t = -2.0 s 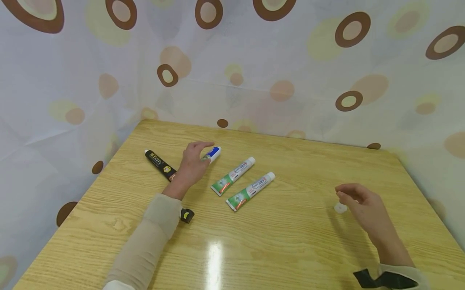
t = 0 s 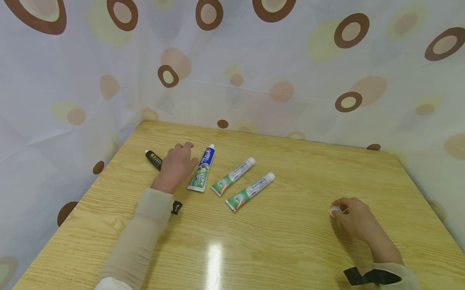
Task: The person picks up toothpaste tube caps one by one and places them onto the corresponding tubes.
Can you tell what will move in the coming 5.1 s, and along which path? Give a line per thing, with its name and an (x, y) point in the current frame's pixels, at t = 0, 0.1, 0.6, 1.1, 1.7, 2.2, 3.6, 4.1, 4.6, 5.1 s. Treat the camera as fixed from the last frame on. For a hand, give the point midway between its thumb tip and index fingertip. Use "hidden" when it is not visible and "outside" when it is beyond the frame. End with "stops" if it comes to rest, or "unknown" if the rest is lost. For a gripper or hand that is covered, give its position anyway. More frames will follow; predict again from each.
black toothpaste tube: (156, 162) (156, 162) (156, 162) (162, 166) (164, 156) (168, 153) (191, 146) (205, 145) (217, 148) (224, 151)
white toothpaste cap: (336, 210) (336, 210) (334, 209) (333, 210) (334, 209) (333, 209) (332, 199) (328, 194) (326, 190) (324, 189)
left hand: (202, 152) (197, 152) (177, 161) (176, 166) (175, 160) (179, 159) (200, 144) (213, 146) (223, 150) (228, 153)
right hand: (333, 205) (333, 205) (334, 202) (334, 203) (334, 202) (333, 202) (330, 194) (327, 188) (324, 185) (321, 183)

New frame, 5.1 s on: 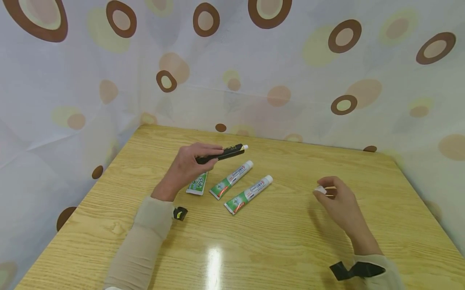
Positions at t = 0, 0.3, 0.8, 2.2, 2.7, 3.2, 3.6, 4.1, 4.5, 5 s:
black toothpaste tube: (221, 155) (224, 157) (230, 168) (241, 177) stops
white toothpaste cap: (320, 190) (318, 188) (305, 183) (273, 179) stops
left hand: (226, 156) (229, 161) (234, 170) (243, 178) stops
right hand: (318, 185) (314, 185) (304, 180) (277, 177) stops

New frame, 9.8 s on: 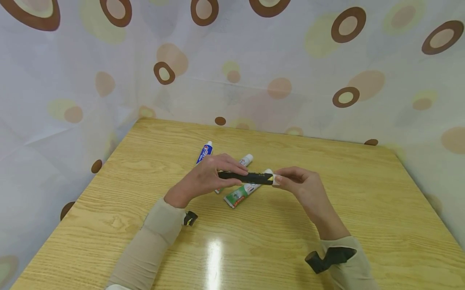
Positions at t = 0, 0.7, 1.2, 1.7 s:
black toothpaste tube: (246, 177) (242, 175) (244, 185) (247, 197)
white toothpaste cap: (277, 180) (272, 176) (271, 189) (271, 205)
left hand: (248, 179) (245, 178) (245, 185) (248, 197)
right hand: (279, 174) (281, 173) (288, 171) (291, 169)

